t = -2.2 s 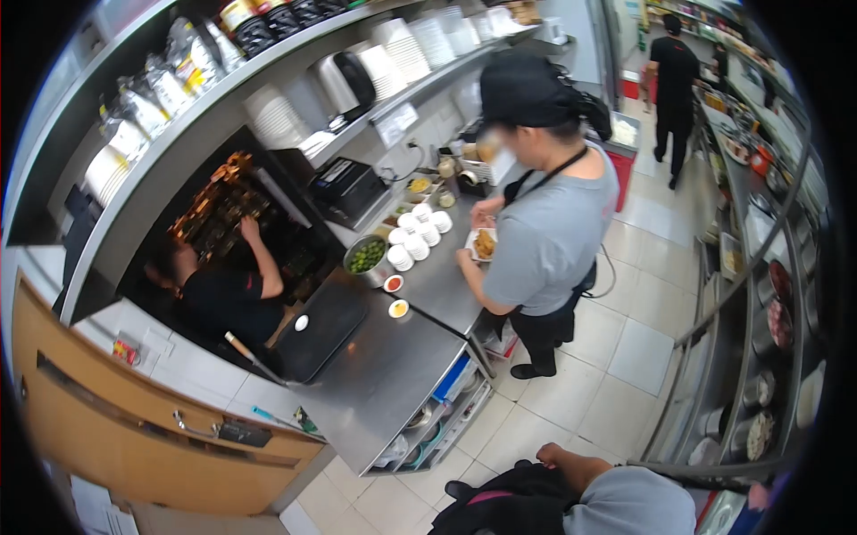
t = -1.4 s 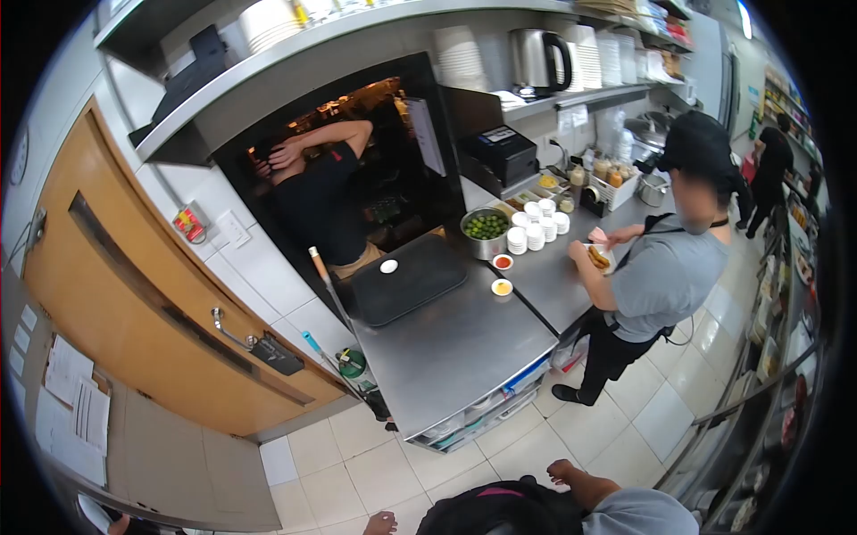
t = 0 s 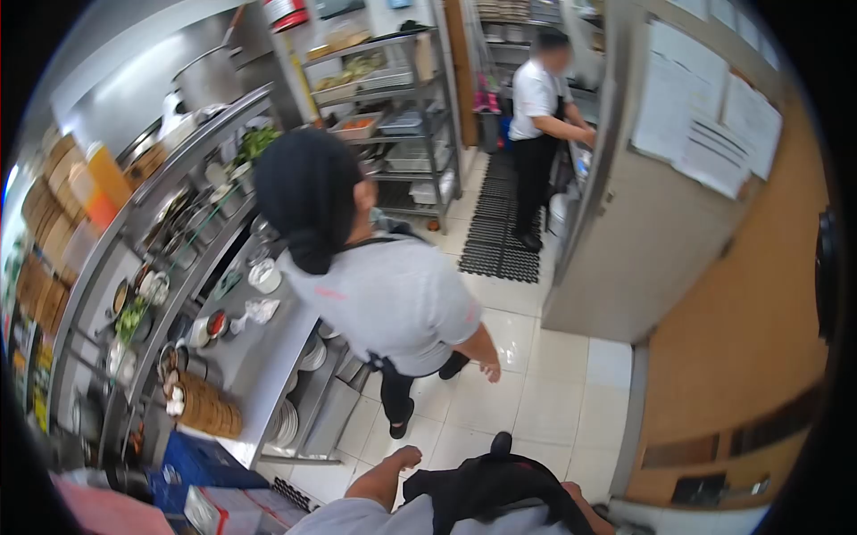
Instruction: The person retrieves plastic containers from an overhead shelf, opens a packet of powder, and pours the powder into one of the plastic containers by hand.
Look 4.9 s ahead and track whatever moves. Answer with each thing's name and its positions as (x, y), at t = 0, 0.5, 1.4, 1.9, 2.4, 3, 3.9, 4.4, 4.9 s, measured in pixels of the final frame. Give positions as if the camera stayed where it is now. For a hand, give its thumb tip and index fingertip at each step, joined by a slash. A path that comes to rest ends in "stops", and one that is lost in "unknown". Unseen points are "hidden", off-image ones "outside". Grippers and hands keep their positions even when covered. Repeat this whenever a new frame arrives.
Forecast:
knife with orange handle: hidden (295, 243) (292, 233) (302, 250) (323, 261) (356, 215) (366, 190) (320, 236) (308, 259)
green cleaning cloth: hidden hidden (359, 212) (359, 212) (372, 215) (403, 186) (373, 198) (376, 206) (343, 228)
left hand: (417, 460)/(423, 455) (414, 418)/(415, 415) (294, 255)/(291, 252) (310, 266)/(305, 270) (335, 267)/(329, 277) (358, 217)/(354, 224) (371, 190)/(369, 186) (328, 245)/(323, 237) (339, 308)/(330, 301)
right hand: (557, 485)/(555, 486) (548, 370)/(547, 368) (480, 264)/(481, 264) (373, 201)/(360, 196) (370, 208)/(361, 210) (400, 175)/(395, 177) (371, 186)/(367, 185) (373, 195)/(373, 192) (349, 231)/(339, 228)

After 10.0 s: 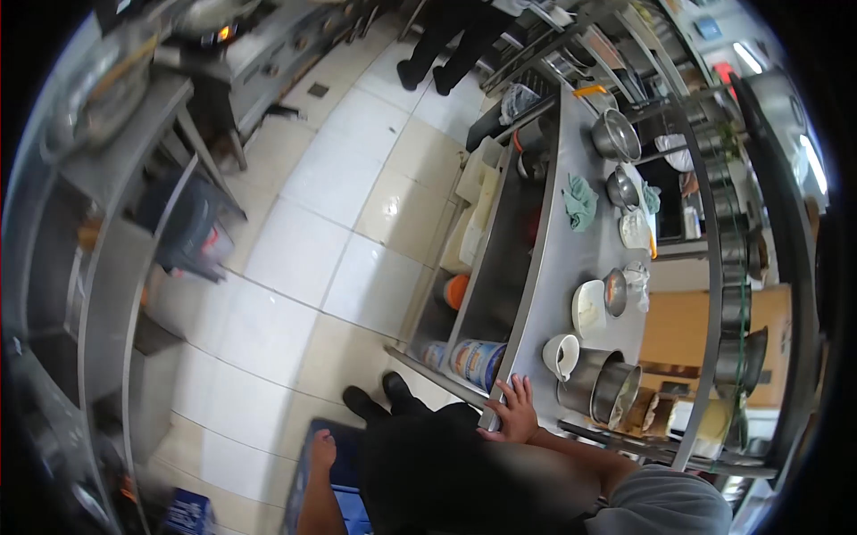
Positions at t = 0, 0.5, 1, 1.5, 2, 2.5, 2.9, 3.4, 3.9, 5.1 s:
left hand: (328, 434)/(328, 429) (275, 363)/(274, 357) (296, 237)/(296, 236) (325, 173)/(325, 173) (313, 189)/(313, 196) (332, 176)/(327, 184) (351, 184)/(350, 182) (339, 204)/(345, 195) (342, 248)/(341, 238) (396, 336)/(391, 329)
right hand: (482, 427)/(489, 400) (495, 423)/(496, 402) (501, 242)/(502, 245) (545, 154)/(545, 162) (563, 153)/(566, 161) (538, 145)/(543, 152) (456, 174)/(460, 174) (467, 232)/(470, 233) (549, 252)/(552, 251) (537, 260)/(536, 272)

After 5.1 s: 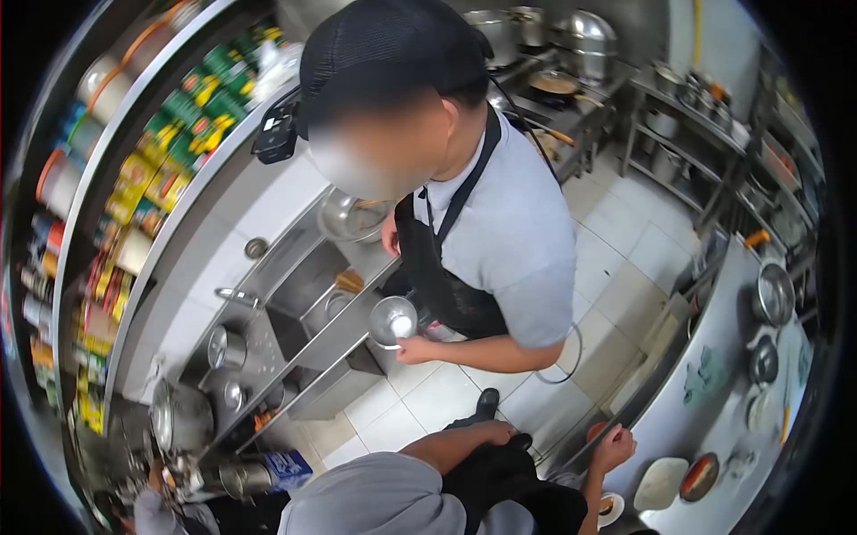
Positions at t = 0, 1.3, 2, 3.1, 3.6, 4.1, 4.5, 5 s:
powder packet with red and yellow label: hidden hidden hidden hidden hidden hidden (708, 342) (676, 271)
left hand: (507, 436)/(509, 432) (526, 423)/(529, 420) (543, 418)/(547, 415) (503, 332)/(504, 332) (510, 326)/(510, 330) (523, 320)/(521, 324) (510, 325)/(510, 330) (548, 293)/(548, 295)
right hand: (621, 422)/(616, 432) (657, 391)/(661, 392) (658, 391)/(661, 394) (716, 314)/(714, 317) (736, 316)/(738, 328) (737, 329)/(737, 340) (713, 348)/(711, 360) (683, 285)/(678, 285)

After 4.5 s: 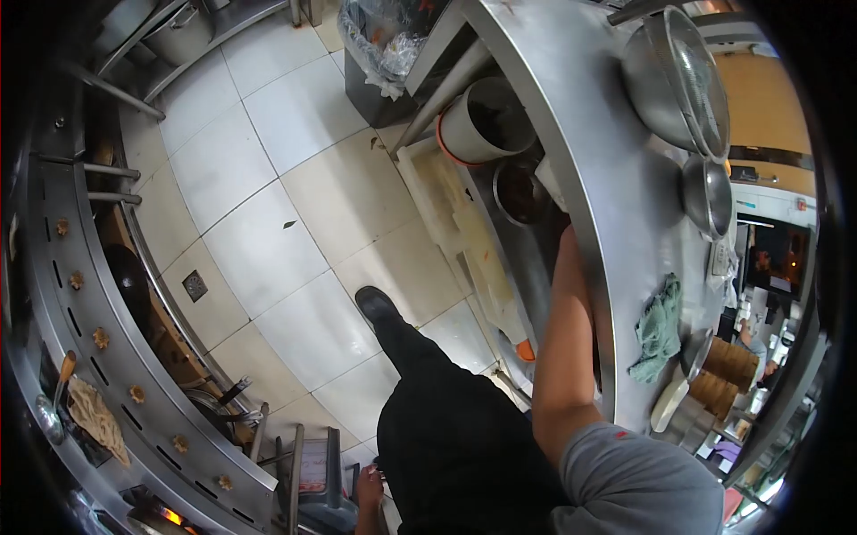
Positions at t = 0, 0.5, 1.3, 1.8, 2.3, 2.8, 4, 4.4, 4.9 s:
powder packet with red and yellow label: (552, 182) (461, 281) (227, 22) hidden hidden hidden (710, 67) (709, 59) (709, 59)
left hand: (376, 468)/(378, 462) (356, 462)/(353, 451) (192, 110)/(200, 126) unknown
right hand: (582, 199)/(586, 204) (499, 285)/(485, 291) (309, 1)/(294, 9) outside unknown

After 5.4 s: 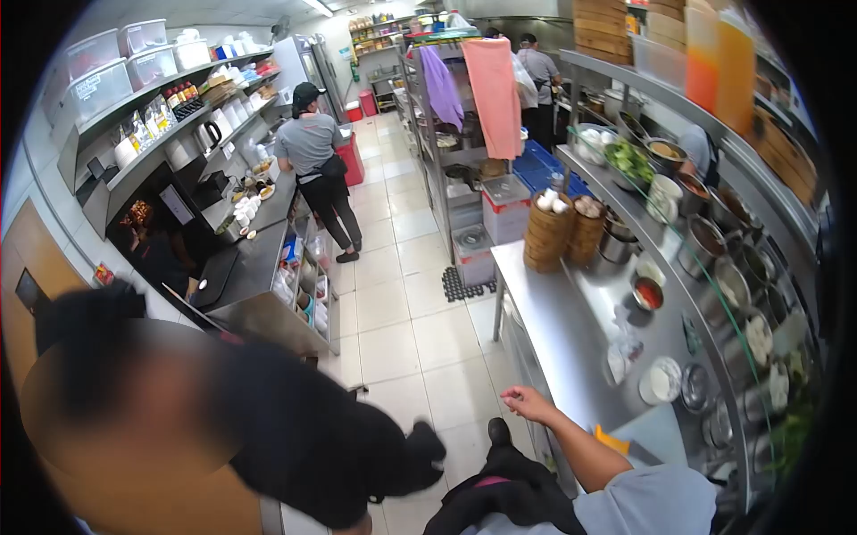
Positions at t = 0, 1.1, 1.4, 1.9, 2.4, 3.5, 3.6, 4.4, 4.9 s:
left hand: (354, 495)/(357, 499) (334, 309)/(335, 313) (346, 221)/(348, 222) (364, 258)/(366, 260) (347, 200)/(348, 204) (330, 106)/(328, 107) (314, 102)/(314, 102) (249, 97)/(247, 93) (249, 97)/(247, 94)
right hand: (505, 398)/(502, 394) (456, 230)/(456, 231) (452, 217)/(452, 219) (387, 162)/(387, 165) (430, 187)/(429, 190) (337, 107)/(335, 112) (339, 111)/(341, 113) (314, 120)/(318, 120) (291, 116)/(292, 117)

